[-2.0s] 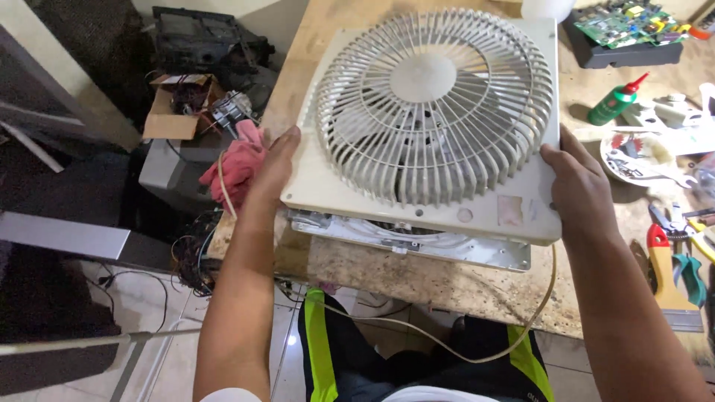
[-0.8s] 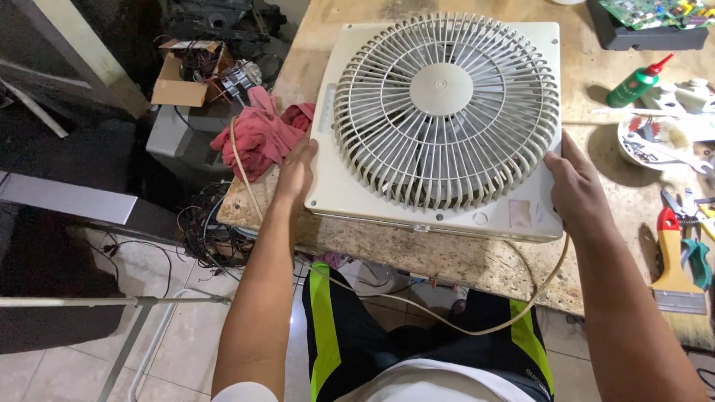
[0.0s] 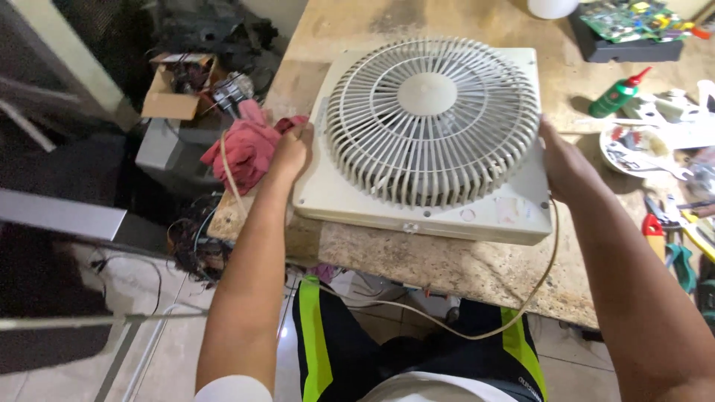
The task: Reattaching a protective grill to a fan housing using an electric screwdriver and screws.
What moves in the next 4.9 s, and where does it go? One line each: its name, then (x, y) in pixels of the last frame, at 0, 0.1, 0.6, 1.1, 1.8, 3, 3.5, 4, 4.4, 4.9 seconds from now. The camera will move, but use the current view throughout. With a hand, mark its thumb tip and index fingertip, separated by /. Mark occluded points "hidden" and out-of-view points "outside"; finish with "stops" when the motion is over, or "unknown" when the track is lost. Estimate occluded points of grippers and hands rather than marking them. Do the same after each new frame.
cream fan grill cover: (426, 134) (423, 136) (402, 142) (397, 141) (399, 144) (357, 153) (393, 125) stops
cream fan housing base: (413, 230) (411, 231) (362, 222) (428, 229) (404, 234) (354, 251) (497, 140) stops
left hand: (309, 131)/(310, 129) (313, 131)/(308, 129) (304, 83)/(291, 89) (342, 202)/(346, 201) (328, 165)/(311, 171) (287, 125)/(285, 142) (327, 92)/(318, 80) (663, 271)/(656, 262) (644, 188)/(629, 186) (611, 164)/(629, 163)
right hand: (535, 114)/(517, 145) (523, 109)/(507, 150) (522, 156)/(497, 182) (545, 202)/(515, 209) (530, 188)/(512, 198) (645, 250)/(626, 224) outside outside outside outside

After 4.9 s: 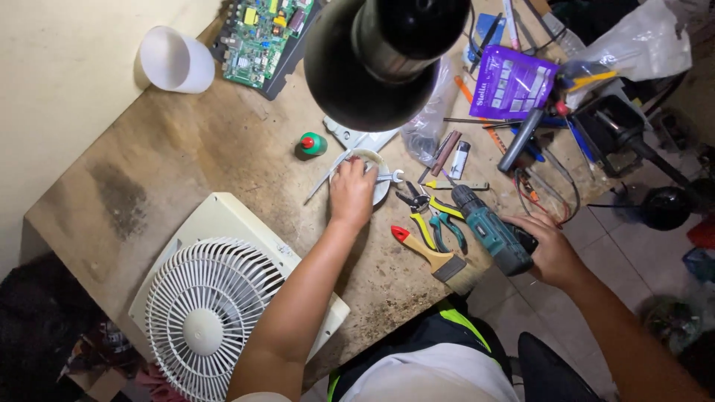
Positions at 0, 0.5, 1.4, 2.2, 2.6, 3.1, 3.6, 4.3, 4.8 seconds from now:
cream fan grill cover: (218, 315) (218, 315) (218, 315) (218, 315) (218, 315) (218, 315) (218, 315) (218, 315) (250, 295)
teal cordless drill: (495, 234) (529, 219) (499, 230) (413, 212) (427, 220) (441, 230) (443, 250) (424, 261) (379, 285)
small silver wrench: (387, 178) (370, 181) (353, 222) (358, 224) stops
small metal screw: hidden hidden hidden hidden (374, 188) (382, 192) (371, 195) (328, 169) (311, 222)
left hand: (362, 180)/(372, 170) (361, 183)/(367, 182) (358, 222)/(353, 224) (357, 188)/(356, 191) (357, 197)/(358, 191) (364, 195)/(365, 189) (347, 205)/(346, 197) (350, 278)/(362, 252) (148, 371)/(140, 377)
right hand: (508, 259)/(502, 217) (515, 240)/(536, 209) (477, 249)/(490, 230) (404, 240)/(429, 231) (415, 245)/(439, 243) (434, 263)/(447, 238) (436, 282)/(441, 252) (414, 290)/(422, 266) (382, 304)/(384, 290)

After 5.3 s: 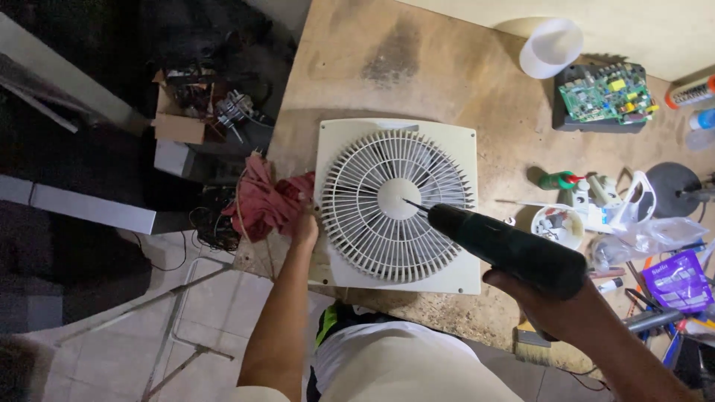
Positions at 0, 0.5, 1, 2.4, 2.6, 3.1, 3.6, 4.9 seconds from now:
cream fan grill cover: (397, 205) (416, 199) (410, 200) (405, 200) (406, 200) (409, 200) (400, 205) (367, 198)
teal cordless drill: (512, 251) (351, 229) (355, 262) (344, 259) (345, 259) (338, 260) (513, 304) (622, 290)
small metal screw: (404, 200) (367, 216) (333, 231) (335, 234) (336, 234) (336, 234) hidden hidden
left hand: (306, 200)/(313, 206) (318, 234)/(327, 238) (315, 236)/(332, 240) (323, 243)/(339, 245) (323, 245)/(338, 248) (324, 244)/(337, 247) (305, 232)/(329, 247) (302, 195)/(288, 207)
right hand: (490, 278)/(498, 257) (333, 255)/(363, 242) (338, 290)/(365, 273) (329, 278)/(361, 278) (331, 280)/(362, 275) (329, 280)/(351, 267) (486, 323)/(491, 320) (608, 288)/(607, 292)

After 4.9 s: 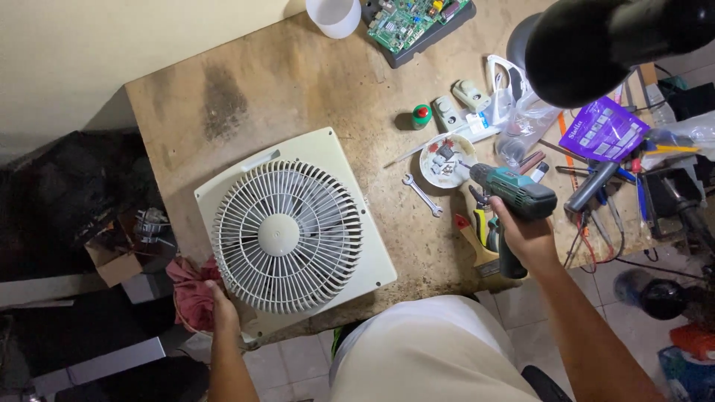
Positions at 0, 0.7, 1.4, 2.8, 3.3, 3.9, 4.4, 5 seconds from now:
teal cordless drill: (515, 192) (539, 260) (525, 282) (513, 284) (467, 250) (419, 249) (404, 237) (398, 228)
small metal screw: (458, 162) (415, 208) (393, 246) (387, 256) (378, 217) (356, 228) stops
left hand: (205, 281)/(219, 288) (371, 228)/(375, 212) (387, 247)/(390, 236) (386, 248)/(388, 246) (366, 242)/(335, 204) (370, 259)/(363, 222) stops
right hand: (495, 202)/(511, 197) (524, 283)/(518, 285) (517, 306)/(509, 306) (506, 313)/(504, 298) (453, 280)/(463, 270) (409, 267)/(429, 267) (393, 252)/(403, 248) (386, 245)/(394, 234)

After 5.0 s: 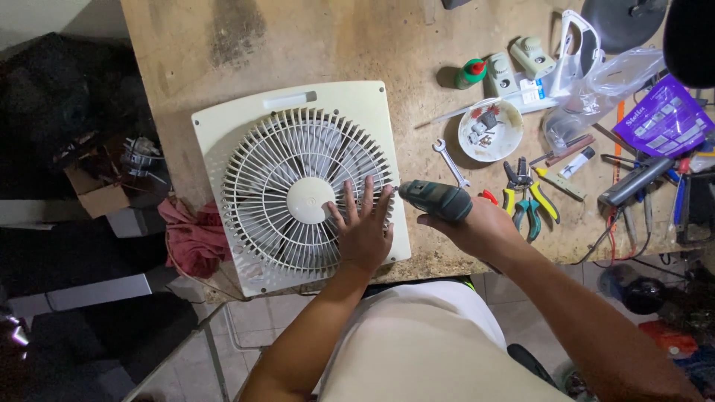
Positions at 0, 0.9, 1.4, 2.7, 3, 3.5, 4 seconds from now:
teal cordless drill: (438, 200) (437, 211) (568, 180) (587, 214) (552, 255) (530, 260) (519, 268)
small metal screw: hidden hidden hidden (490, 158) (423, 208) (410, 220) (411, 227)
left hand: (388, 227)/(390, 186) (387, 227)/(389, 186) (392, 213)/(379, 170) (395, 206)/(382, 173) (412, 229)/(407, 200) (412, 226)/(414, 219) (412, 229)/(415, 225)
right hand: (423, 217)/(431, 205) (425, 226)/(445, 227) (535, 186)/(558, 192) (561, 227)/(577, 211) (538, 277)/(526, 279) (518, 284)/(512, 293) (505, 294)/(506, 280)

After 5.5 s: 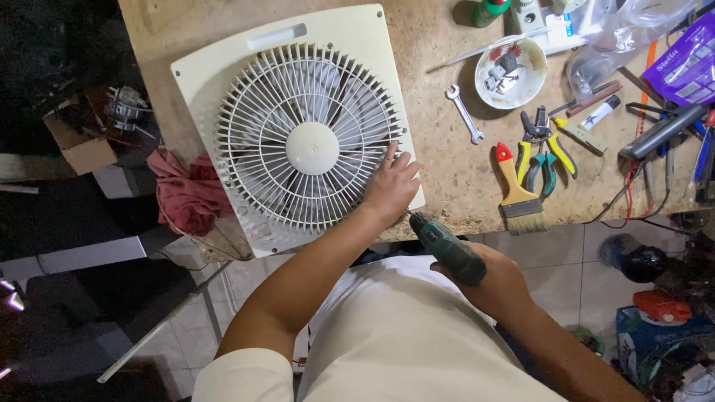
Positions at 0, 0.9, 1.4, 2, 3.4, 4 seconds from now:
teal cordless drill: (449, 249) (440, 241) (440, 237) (600, 115) (608, 190) (556, 214)
small metal screw: (409, 211) (405, 212) (411, 201) (418, 189) hidden hidden
small metal screw: hidden hidden hidden hidden (487, 122) (435, 156)
left hand: (415, 185)/(412, 185) (419, 185)/(414, 185) (416, 187)/(415, 183) (402, 199)/(421, 160) (479, 131)/(490, 114) (441, 163)/(435, 154)
right hand: (437, 267)/(453, 249) (427, 257)/(451, 251) (430, 259)/(453, 246) (568, 129)/(578, 128) (579, 211)/(570, 208) (529, 240)/(528, 234)

